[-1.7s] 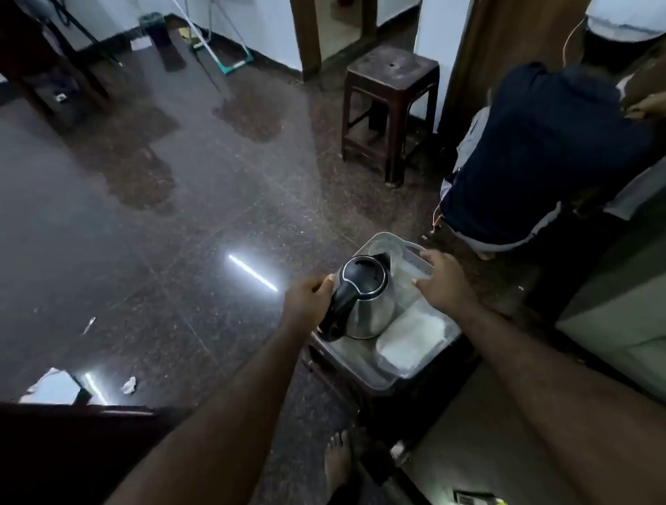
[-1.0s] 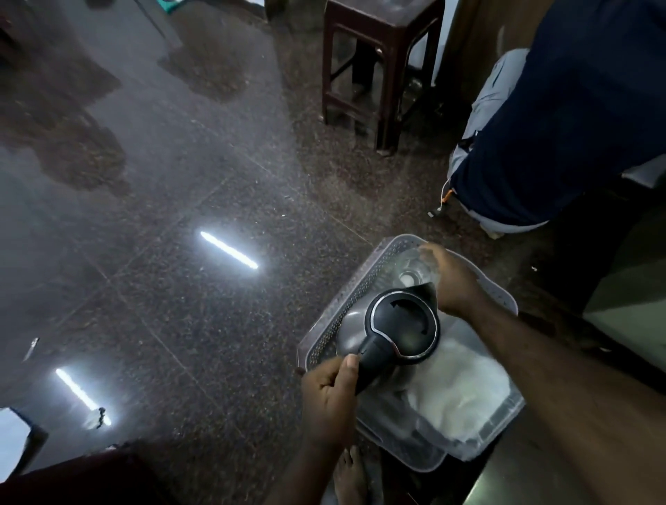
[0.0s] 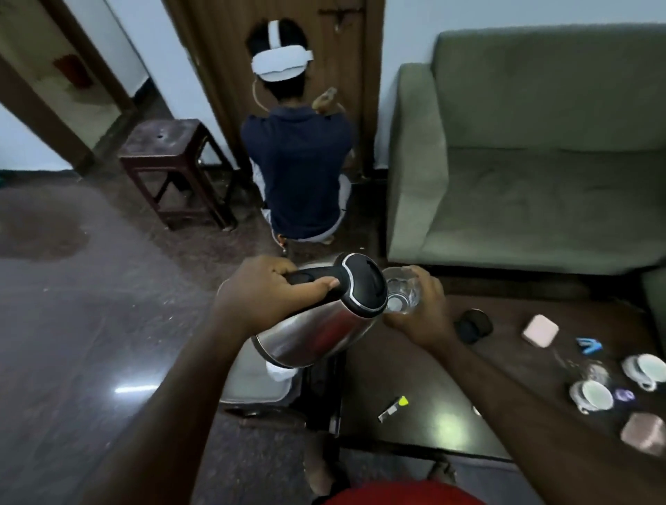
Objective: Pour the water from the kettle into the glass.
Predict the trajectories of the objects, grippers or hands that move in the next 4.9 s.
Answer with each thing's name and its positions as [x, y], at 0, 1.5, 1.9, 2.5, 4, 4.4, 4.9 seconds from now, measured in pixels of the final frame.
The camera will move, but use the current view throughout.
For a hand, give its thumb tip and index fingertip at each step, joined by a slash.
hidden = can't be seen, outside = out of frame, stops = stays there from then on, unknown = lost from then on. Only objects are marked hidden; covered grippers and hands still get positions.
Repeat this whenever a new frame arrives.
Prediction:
steel electric kettle: [321, 314] [412, 291] [404, 288] [398, 280] [385, 292] [396, 295] [401, 283]
clear drinking glass: [400, 291] [484, 304] [473, 303] [468, 304] [469, 302] [476, 301] [481, 289]
left hand: [330, 281]/[293, 292] [497, 256]/[428, 250] [503, 252]/[428, 245] [513, 241]/[437, 233] [477, 251]/[409, 251] [453, 248]/[398, 263] [399, 246]/[382, 281]
right hand: [385, 318]/[390, 276] [452, 319]/[476, 281] [448, 322]/[469, 284] [444, 329]/[467, 286] [443, 324]/[468, 283] [449, 320]/[473, 284] [457, 308]/[482, 277]

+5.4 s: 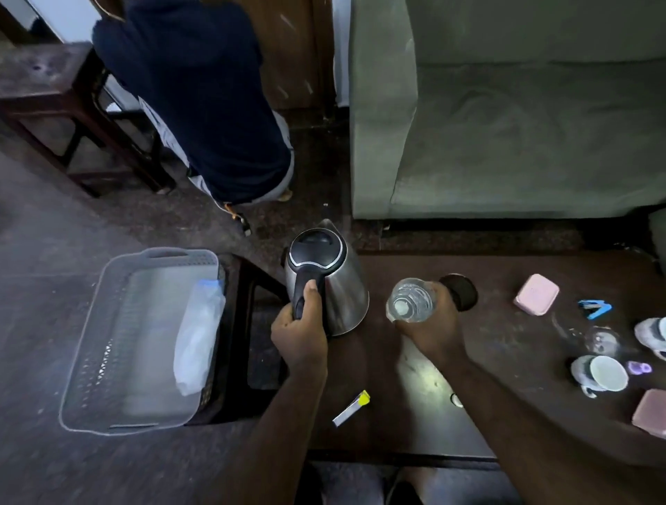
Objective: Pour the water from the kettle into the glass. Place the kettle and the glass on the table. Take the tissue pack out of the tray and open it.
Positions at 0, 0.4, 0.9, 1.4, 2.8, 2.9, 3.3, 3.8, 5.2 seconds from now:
steel electric kettle: [327, 281] [338, 282] [337, 283] [339, 286] [342, 294] stops
clear zip bag with blue seal (tissue pack): [199, 335] [199, 335] [199, 335] [199, 335] [199, 335] [194, 334] [167, 298] [220, 147] outside
white tissue: [196, 344] [196, 344] [196, 344] [196, 344] [196, 344] [192, 344] [168, 307] [207, 166] outside
left hand: [308, 285]/[317, 317] [329, 292]/[335, 316] [335, 298]/[343, 315] [339, 309]/[346, 331] [114, 379]/[63, 335] [113, 378]/[65, 332] [107, 358]/[77, 341] [144, 236]/[164, 222] [568, 190]/[542, 117]
right hand: [395, 323]/[413, 288] [386, 314]/[402, 298] [385, 313]/[401, 289] [383, 331]/[412, 285] [175, 322]/[226, 271] [188, 317]/[230, 281] [160, 294]/[174, 281] [267, 165]/[283, 138] outside

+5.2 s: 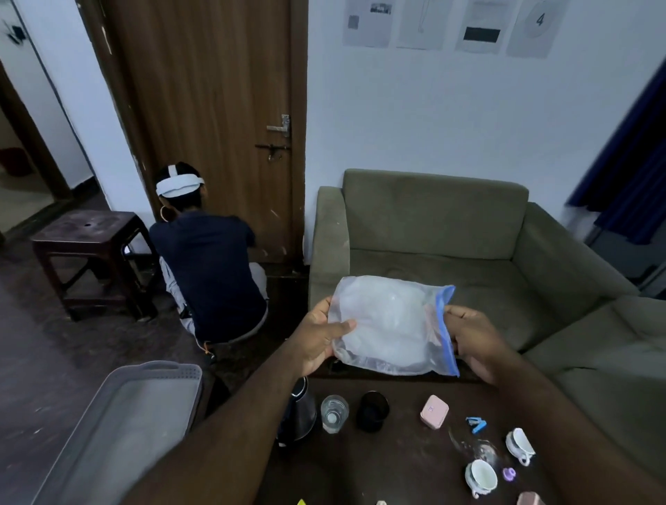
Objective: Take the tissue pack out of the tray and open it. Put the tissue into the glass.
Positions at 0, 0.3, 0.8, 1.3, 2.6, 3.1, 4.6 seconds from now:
clear zip bag with blue seal (tissue pack): [393, 325] [414, 349] [387, 449] [372, 474] stops
white tissue: [385, 323] [408, 344] [382, 445] [379, 467] [381, 454] [378, 451] [388, 399]
left hand: [357, 327]/[353, 305] [382, 347]/[377, 326] [366, 444]/[363, 432] [343, 459]/[348, 464] [367, 434]/[362, 412] [360, 448]/[367, 428] [361, 413]/[360, 418]
right hand: [431, 316]/[424, 325] [451, 343]/[442, 332] unknown

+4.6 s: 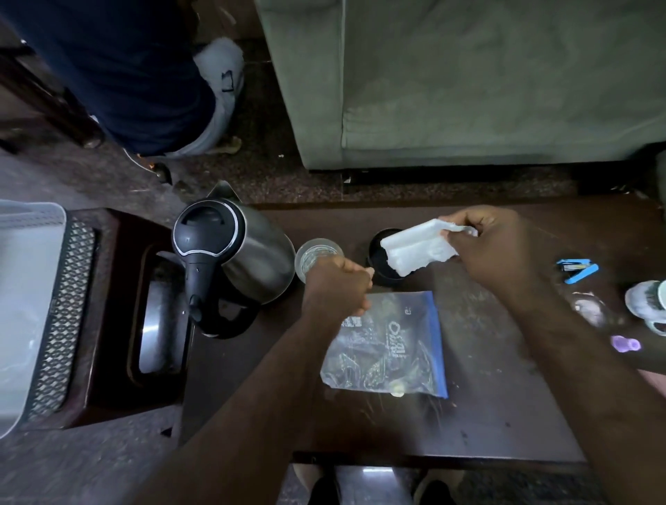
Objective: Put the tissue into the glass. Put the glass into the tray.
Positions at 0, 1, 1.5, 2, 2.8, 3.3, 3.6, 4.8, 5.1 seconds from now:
white tissue: [421, 246] [402, 252] stops
white cup: [578, 353] [578, 353] [578, 353] [578, 353] [587, 326] [216, 227] outside outside outside
white cup: [648, 302] [648, 302] [648, 302] [648, 302] outside [377, 173] outside outside [6, 382]
left hand: [365, 270]/[363, 278] [480, 332]/[440, 229] outside [627, 365]/[626, 304] [597, 336]/[598, 304] [205, 273]/[194, 183] outside outside outside
right hand: [450, 230]/[438, 226] [489, 334]/[584, 262] outside outside outside [374, 216]/[393, 152] outside outside outside

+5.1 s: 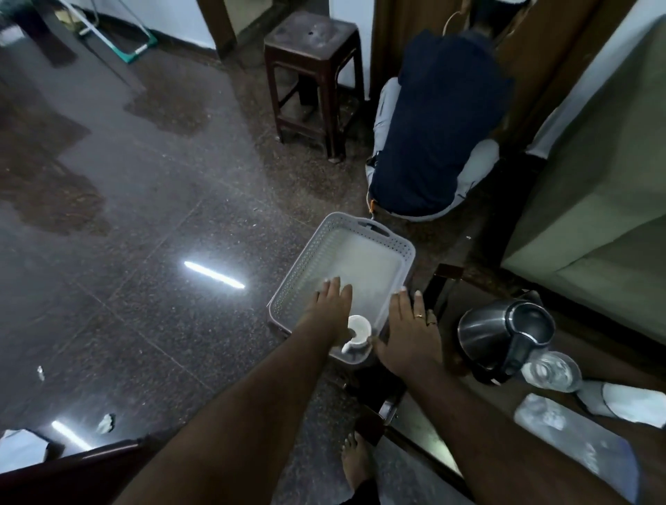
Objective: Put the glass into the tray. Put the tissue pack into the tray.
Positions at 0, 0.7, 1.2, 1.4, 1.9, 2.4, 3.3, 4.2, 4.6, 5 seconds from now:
clear zip bag with blue seal (tissue pack): [578, 443] [578, 443] [578, 443] [578, 443] [572, 449] outside outside outside [466, 227] [376, 244]
left hand: [353, 333]/[345, 283] outside/[662, 369] [629, 489]/[631, 426] [604, 465]/[601, 429] [580, 452]/[574, 423] outside outside [612, 290]/[586, 280] [418, 241]/[406, 228] [342, 269]/[336, 273]
right hand: [370, 332]/[397, 288] outside outside [631, 495]/[648, 463] [613, 478]/[622, 476] outside outside outside [512, 222]/[511, 217] [399, 238]/[409, 226]

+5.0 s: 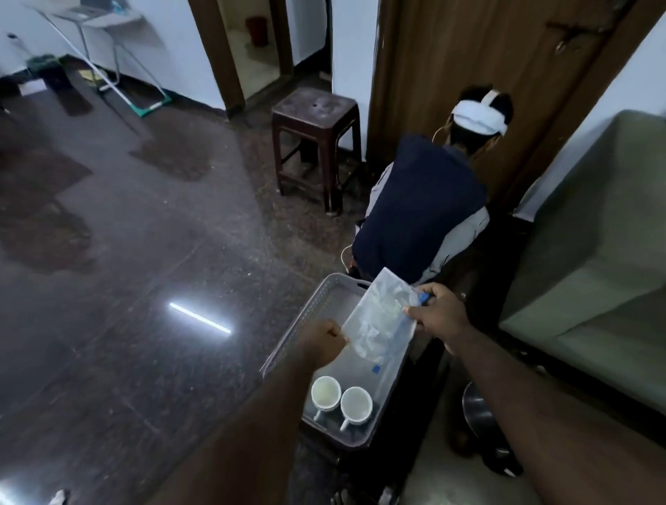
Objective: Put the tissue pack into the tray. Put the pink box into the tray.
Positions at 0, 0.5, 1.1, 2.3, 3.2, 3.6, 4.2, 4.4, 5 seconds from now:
clear zip bag with blue seal (tissue pack): [381, 317] [377, 342] [392, 370] hidden hidden hidden hidden hidden hidden
left hand: [345, 340]/[339, 345] [367, 363]/[359, 328] [424, 324]/[413, 282] outside outside outside outside outside outside
right hand: [404, 311]/[414, 297] [387, 327]/[385, 314] [424, 320]/[436, 284] unknown

